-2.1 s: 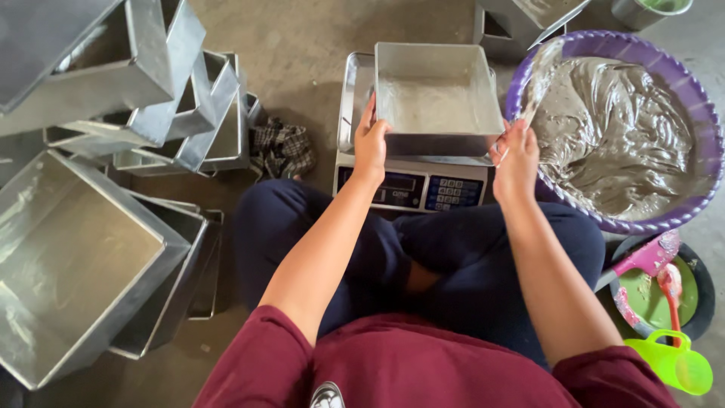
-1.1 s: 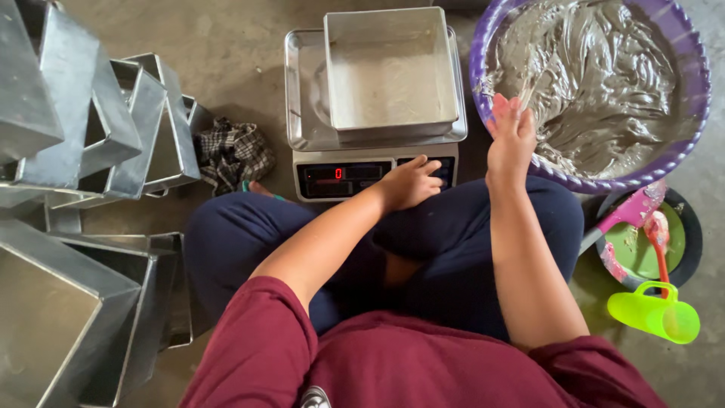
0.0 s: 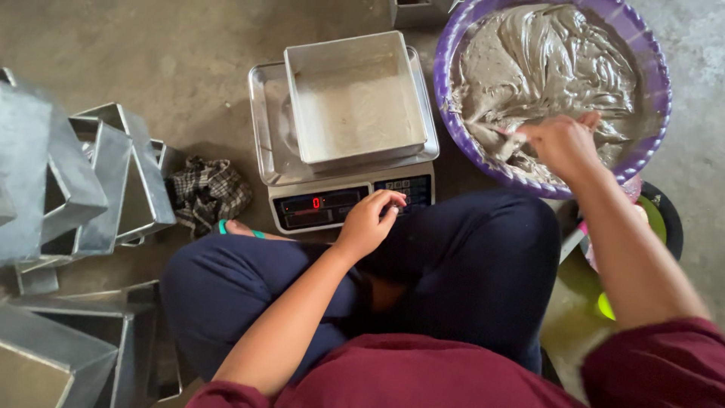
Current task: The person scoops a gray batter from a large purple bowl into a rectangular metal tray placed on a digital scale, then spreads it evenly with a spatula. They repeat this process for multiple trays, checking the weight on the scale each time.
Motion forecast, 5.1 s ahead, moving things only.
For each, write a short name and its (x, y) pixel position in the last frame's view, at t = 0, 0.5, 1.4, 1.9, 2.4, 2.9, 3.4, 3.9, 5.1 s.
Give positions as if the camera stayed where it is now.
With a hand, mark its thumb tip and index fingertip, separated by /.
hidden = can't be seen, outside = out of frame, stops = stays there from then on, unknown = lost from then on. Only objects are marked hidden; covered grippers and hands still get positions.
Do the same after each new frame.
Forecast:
batter-coated white spatula: (502, 131) (507, 150) (364, 106) (534, 73) (508, 127) (513, 147) (528, 55) (362, 88) (505, 146)
left hand: (396, 208)/(399, 204) (388, 188)/(393, 184) (362, 178)/(368, 172) (366, 180)/(372, 175) (374, 186)/(380, 179) (381, 187)/(387, 182) (380, 190)/(386, 185) (368, 185)/(374, 180) (379, 187)/(385, 181)
right hand: (538, 135)/(528, 133) (533, 161)/(537, 159) (404, 124)/(399, 113) (540, 117)/(545, 99) (545, 131)/(527, 128) (538, 155)/(543, 153) (529, 94)/(530, 83) (394, 113)/(394, 99) (527, 158)/(533, 158)

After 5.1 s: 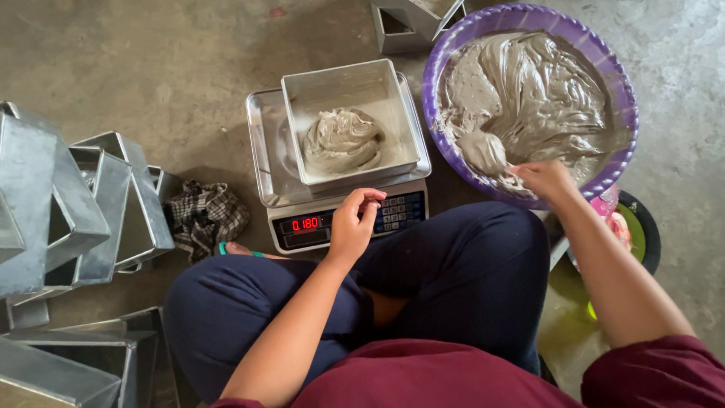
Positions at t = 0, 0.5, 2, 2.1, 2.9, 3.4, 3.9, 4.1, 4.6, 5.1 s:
batter-coated white spatula: (493, 159) (456, 51) (525, 146) (531, 139) (512, 75) (372, 105) (527, 76) (513, 172) (496, 164) (452, 62)
left hand: (375, 202)/(380, 196) (366, 199)/(370, 192) (369, 201)/(375, 195) (370, 201)/(376, 195) (368, 202)/(374, 197) (360, 200)/(366, 193) stops
right hand: (514, 170)/(519, 170) (466, 103)/(466, 83) (547, 137)/(556, 146) (567, 138)/(557, 140) (515, 108)/(517, 99) (401, 126)/(401, 118) (530, 109)/(529, 91) (544, 173)/(531, 170) (520, 171)/(522, 170) (462, 126)/(462, 104)

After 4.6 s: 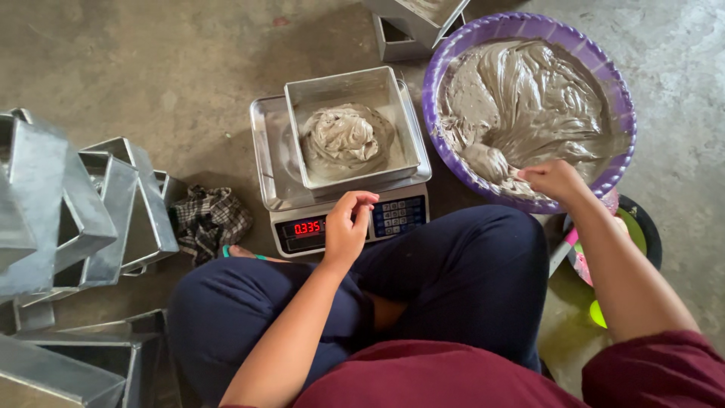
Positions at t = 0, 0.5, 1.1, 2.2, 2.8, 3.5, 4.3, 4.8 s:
batter-coated white spatula: (496, 167) (453, 67) (363, 71) (511, 144) (436, 82) (339, 141) (353, 156) (368, 111)
left hand: (366, 203)/(373, 199) (364, 204)/(370, 197) (362, 205)/(368, 202) (386, 211)/(392, 206) (346, 204)/(351, 198) (290, 176)/(292, 169) stops
right hand: (520, 174)/(522, 172) (462, 129)/(462, 107) (377, 121)/(364, 106) (542, 167)/(531, 155) (454, 131)/(448, 122) (370, 143)/(370, 140) (375, 156)/(371, 148) (392, 113)/(396, 109)

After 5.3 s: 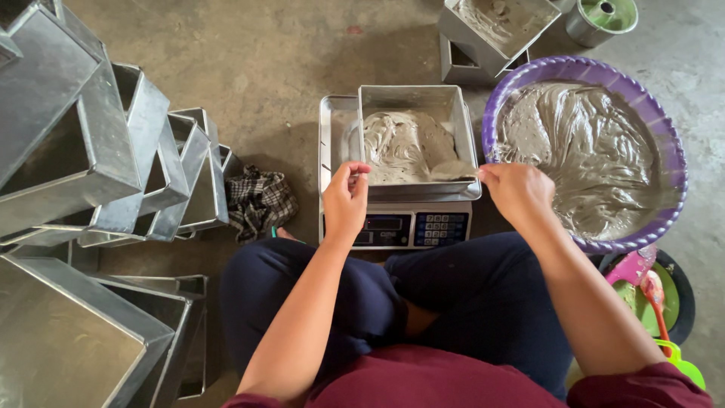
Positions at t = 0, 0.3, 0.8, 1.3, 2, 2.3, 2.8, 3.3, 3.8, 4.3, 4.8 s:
batter-coated white spatula: (459, 171) (434, 140) (425, 158) (450, 122) (410, 164) (403, 118) (403, 111) (399, 118) (424, 158) (406, 121) (415, 112)
right hand: (482, 171)/(484, 170) (454, 158)/(455, 144) (457, 166)/(454, 160) (466, 131)/(468, 124) (435, 172)/(424, 158) (428, 131)/(427, 120) (420, 126)/(423, 118) (413, 125)/(414, 116) (451, 167)/(443, 158) (431, 132)/(425, 124) (439, 123)/(433, 114)

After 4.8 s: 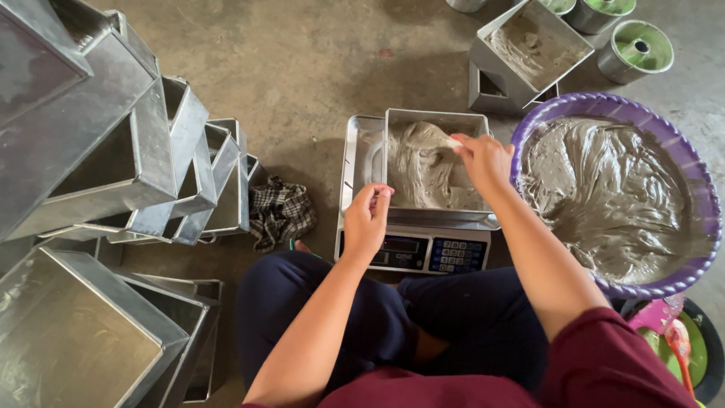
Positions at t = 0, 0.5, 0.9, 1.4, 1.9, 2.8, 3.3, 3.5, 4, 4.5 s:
batter-coated white spatula: (434, 137) (447, 158) (456, 194) (461, 176) (469, 148) (472, 182) (481, 196) (478, 186) (550, 104) (455, 170)
right hand: (457, 149)/(452, 140) (472, 166)/(465, 156) (485, 194)/(478, 188) (492, 182)/(489, 178) (491, 160)/(490, 155) (490, 197)/(491, 190) (499, 175)/(511, 170) (496, 170)/(518, 165) (577, 145)/(583, 137) (489, 199)/(477, 182)

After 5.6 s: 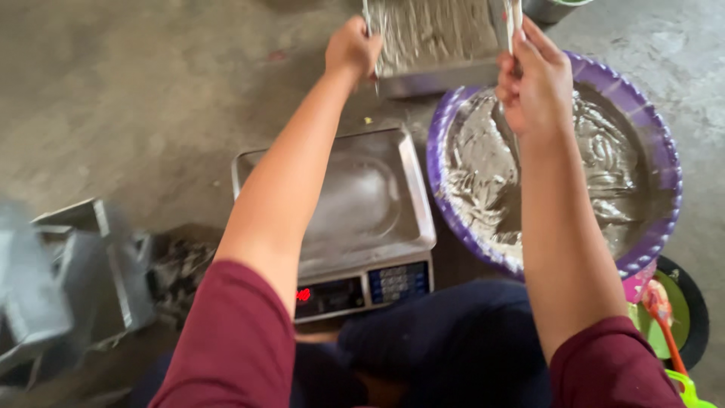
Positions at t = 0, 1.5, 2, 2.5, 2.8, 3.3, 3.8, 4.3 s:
batter-coated white spatula: (513, 20) (88, 305) outside (194, 318) (421, 212) (414, 147) (470, 143) (460, 150)
square metal baking tray: outside outside outside outside (278, 256) (338, 175) (338, 186) (338, 186)
left hand: (378, 35)/(370, 40) outside outside outside (225, 337)/(206, 292) (289, 213)/(280, 185) (397, 278)/(413, 267) (404, 275)/(400, 273)
right hand: (517, 34)/(510, 13) (154, 352)/(181, 356) outside (233, 389)/(237, 381) (420, 268)/(402, 245) (410, 192)/(407, 196) (447, 197)/(449, 185) (441, 197)/(441, 182)

